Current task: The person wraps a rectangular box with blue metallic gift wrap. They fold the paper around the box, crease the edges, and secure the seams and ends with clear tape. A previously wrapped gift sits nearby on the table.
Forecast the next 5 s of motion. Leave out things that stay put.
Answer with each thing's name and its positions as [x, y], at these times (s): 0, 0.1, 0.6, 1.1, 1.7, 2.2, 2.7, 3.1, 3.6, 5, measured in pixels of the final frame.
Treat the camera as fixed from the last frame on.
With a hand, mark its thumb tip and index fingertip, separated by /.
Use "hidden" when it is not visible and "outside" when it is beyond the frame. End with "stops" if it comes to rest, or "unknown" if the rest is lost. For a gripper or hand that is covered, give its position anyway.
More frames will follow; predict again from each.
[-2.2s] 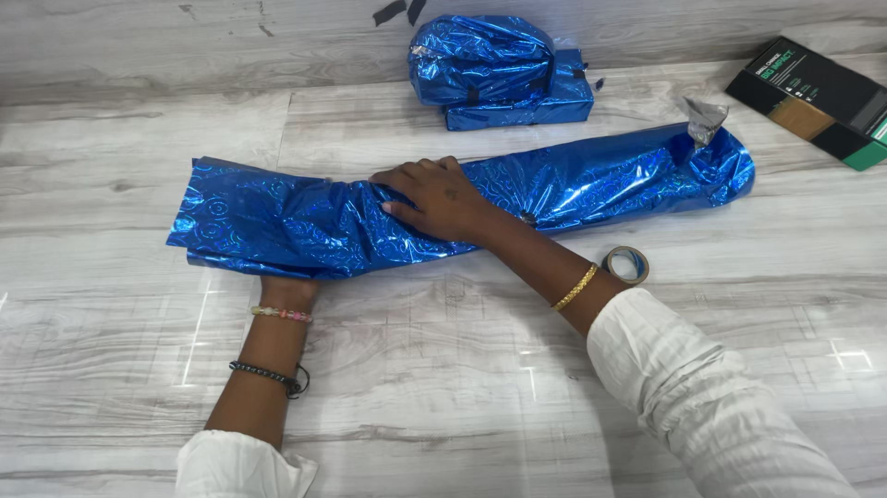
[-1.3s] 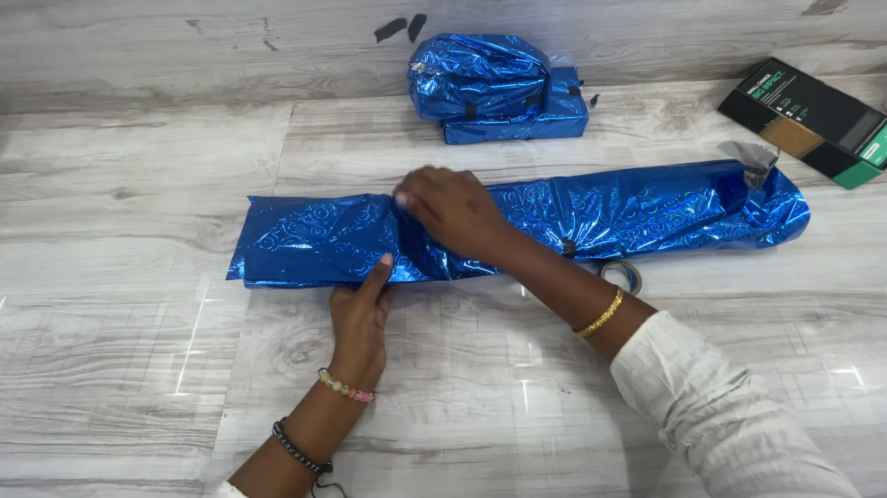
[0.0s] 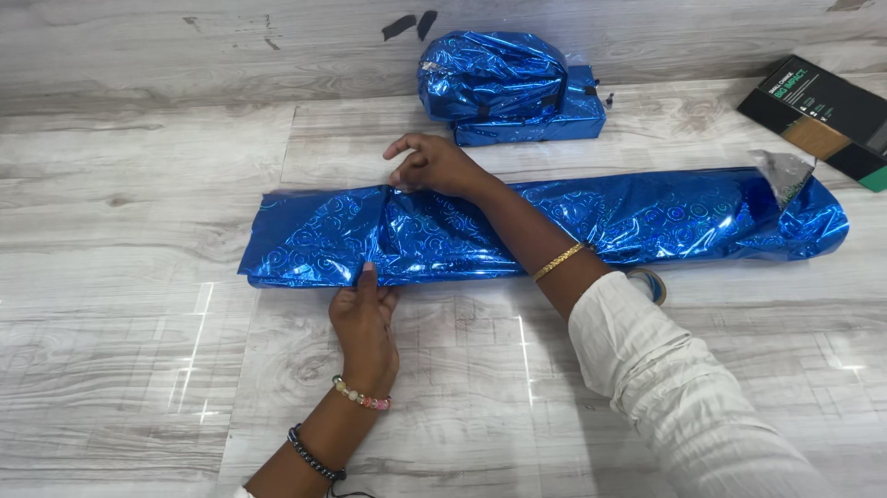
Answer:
long box in blue metallic wrap: [547, 225] [549, 228] [550, 226] [552, 230] [602, 232] [615, 231] stops
left hand: [372, 272]/[380, 275] [367, 269]/[376, 272] [343, 257]/[353, 248] [299, 240]/[325, 217] [477, 229]/[455, 203] [507, 267]/[492, 206] [548, 285]/[517, 214] [525, 241]/[452, 199] [456, 233]/[452, 190] [483, 232]/[480, 230]
right hand: [396, 182]/[390, 164] [391, 177]/[389, 163] [396, 152]/[376, 121] [410, 262]/[407, 212] [522, 187]/[496, 165] [526, 179]/[536, 130] [510, 175]/[520, 169] [511, 166]/[515, 172] [504, 166]/[480, 119] [459, 201]/[474, 169]

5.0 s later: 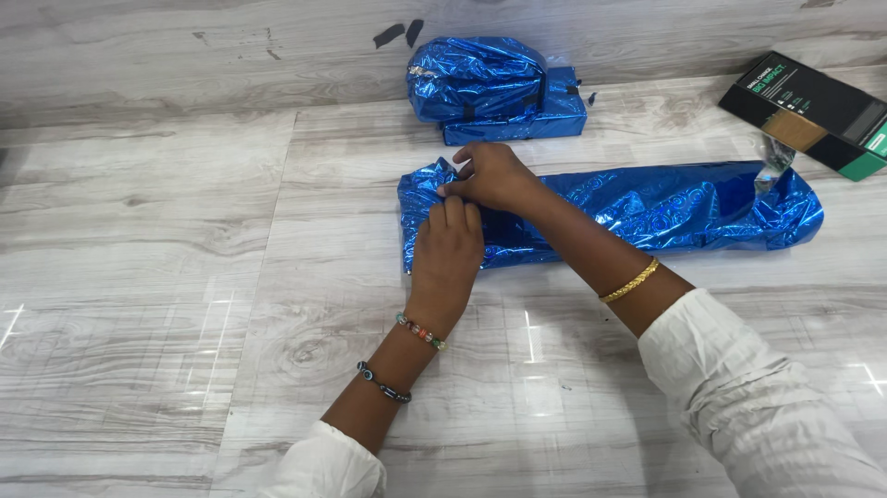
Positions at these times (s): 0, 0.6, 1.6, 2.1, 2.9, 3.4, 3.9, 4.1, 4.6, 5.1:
long box in blue metallic wrap: [599, 212] [604, 210] [606, 212] [604, 208] [618, 196] [611, 194] [584, 208] [604, 202] stops
strip of black tape: [389, 35] [389, 35] [389, 35] [389, 35] [389, 35] [381, 30] [368, 112] [469, 162] [490, 199] [487, 201]
left hand: [467, 219]/[463, 217] [461, 205]/[449, 167] [496, 255]/[459, 172] [496, 254]/[465, 182] [492, 274]/[472, 179] stops
right hand: [447, 192]/[462, 161] [454, 180]/[446, 166] [480, 196]/[484, 166] [497, 188]/[488, 159] [403, 25]/[410, 23] [390, 20]/[399, 18] [392, 122]/[412, 119] [477, 163]/[496, 164] [484, 211]/[503, 197] [488, 208]/[490, 197]

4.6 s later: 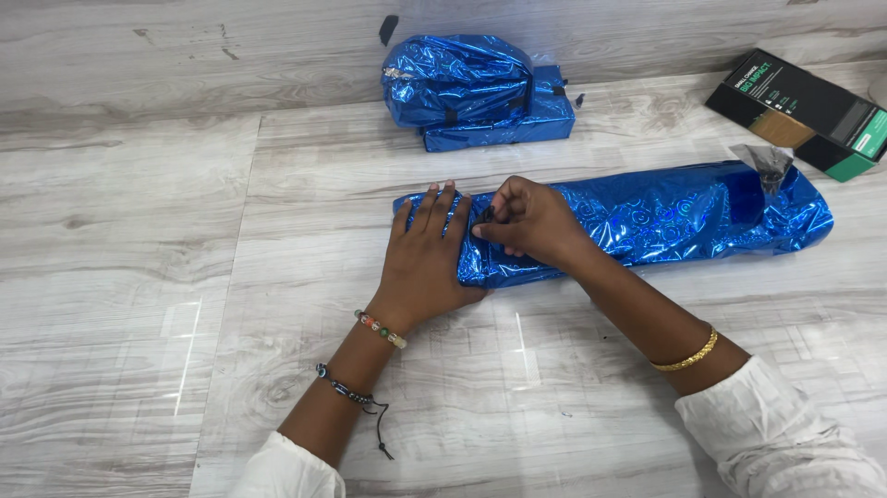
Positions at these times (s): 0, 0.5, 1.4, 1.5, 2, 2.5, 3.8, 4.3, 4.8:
strip of black tape: [482, 219] [480, 221] [475, 234] [475, 235] [475, 239] [482, 238] [500, 236] [538, 240] [538, 240]
left hand: [484, 291]/[466, 198] [484, 295]/[464, 199] [486, 294]/[464, 201] [486, 294]/[464, 200] [486, 294]/[464, 199] [489, 294]/[464, 199] [487, 295]/[463, 200] [487, 295]/[454, 192] [480, 251]/[462, 195]
right hand: [477, 232]/[496, 216] [480, 229]/[482, 216] [472, 232]/[479, 230] [475, 235]/[482, 233] [472, 243]/[486, 209] [489, 234]/[494, 200] [471, 242]/[491, 182] [504, 221]/[524, 170] [632, 212]/[644, 181]

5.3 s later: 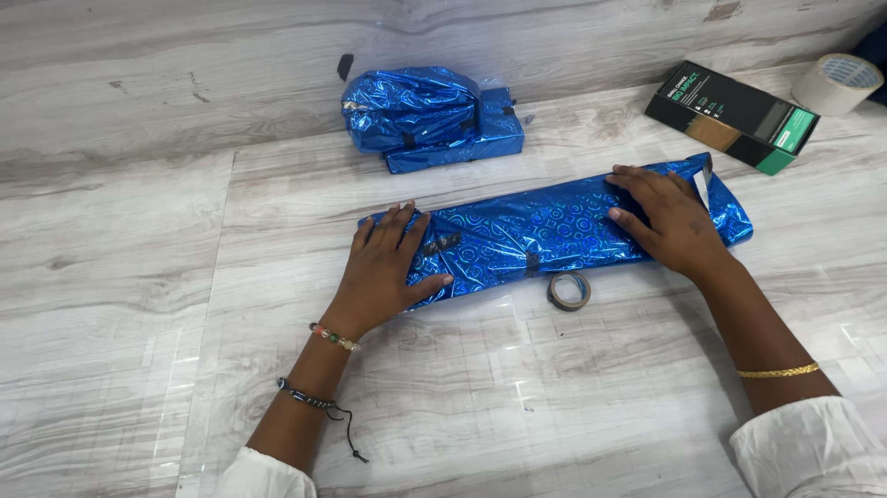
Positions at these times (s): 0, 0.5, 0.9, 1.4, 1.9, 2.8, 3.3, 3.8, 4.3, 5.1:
long box in blue metallic wrap: [552, 230] [551, 231] [518, 221] [465, 225] [358, 236] [349, 243] [348, 242] [357, 247] stops
left hand: [453, 283]/[425, 214] [485, 310]/[482, 241] [427, 258]/[444, 226] [432, 260]/[409, 217] [499, 294]/[487, 226] [504, 293]/[506, 276] [483, 271]/[478, 249] [482, 321]/[472, 255] [514, 304]/[513, 297] [515, 301]/[499, 304]
right hand: [610, 213]/[609, 180] [698, 178]/[748, 163] [664, 200]/[667, 210] [612, 194]/[616, 186] [510, 214]/[519, 193] [502, 242]/[496, 218] [532, 221]/[512, 204] [513, 241]/[501, 231] [513, 245]/[515, 222] [532, 243]/[531, 242]

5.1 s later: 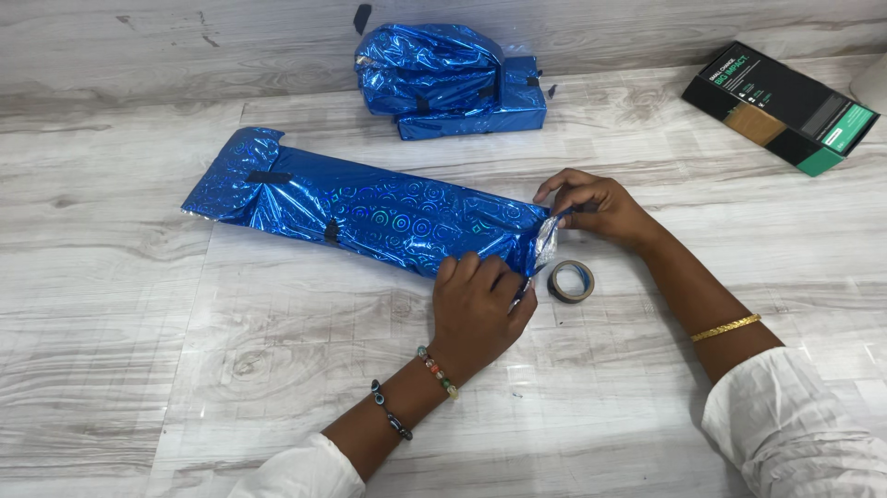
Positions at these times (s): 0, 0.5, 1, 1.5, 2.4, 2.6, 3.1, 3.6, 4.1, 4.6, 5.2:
long box in blue metallic wrap: [374, 212] [373, 214] [390, 221] [393, 219] [390, 222] [391, 222] [398, 224] [394, 225] [396, 223] [360, 208] [359, 200]
small black tape roll: [571, 281] [571, 281] [571, 281] [571, 281] [571, 281] [571, 281] [578, 283] [583, 284] [587, 285] [556, 178] [556, 178]
left hand: [532, 286]/[515, 288] [532, 294]/[519, 292] [546, 305]/[538, 304] [526, 284]/[530, 254] [526, 328]/[525, 292] [522, 326]/[523, 306] [544, 333]/[543, 310] [495, 264]/[493, 206] [515, 322]/[537, 259] [468, 288]/[487, 253] [486, 305]/[494, 279]
right hand: [556, 226]/[554, 225] [544, 223]/[535, 214] [547, 258]/[524, 238] [560, 246]/[550, 231] [561, 251]/[548, 240] [565, 250]/[545, 233] [558, 260]/[529, 229] [597, 205]/[572, 192] [567, 312]/[558, 249] [573, 220]/[573, 168] [517, 227]/[509, 204]

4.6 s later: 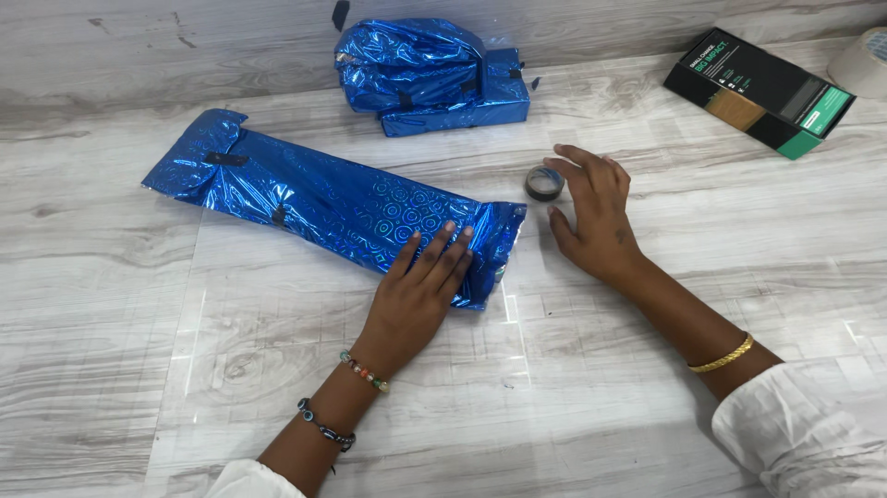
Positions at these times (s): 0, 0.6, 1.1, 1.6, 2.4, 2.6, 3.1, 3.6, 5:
long box in blue metallic wrap: [340, 208] [340, 200] [352, 209] [346, 208] [346, 206] [347, 206] [346, 204] [343, 204] [337, 189]
left hand: [450, 285]/[469, 249] [468, 302]/[476, 275] [480, 318]/[486, 294] [474, 308]/[472, 288] [465, 293]/[453, 282] [462, 293]/[450, 284] [453, 292]/[454, 270] [441, 299]/[447, 284] [438, 269]/[448, 263]
right hand: [555, 214]/[552, 163] [500, 223]/[492, 200] [542, 218]/[512, 200] [514, 265]/[501, 232] [514, 242]/[504, 231] [507, 229]/[499, 222] [484, 219]/[474, 214] [477, 218]/[475, 215] [495, 234]/[493, 212]

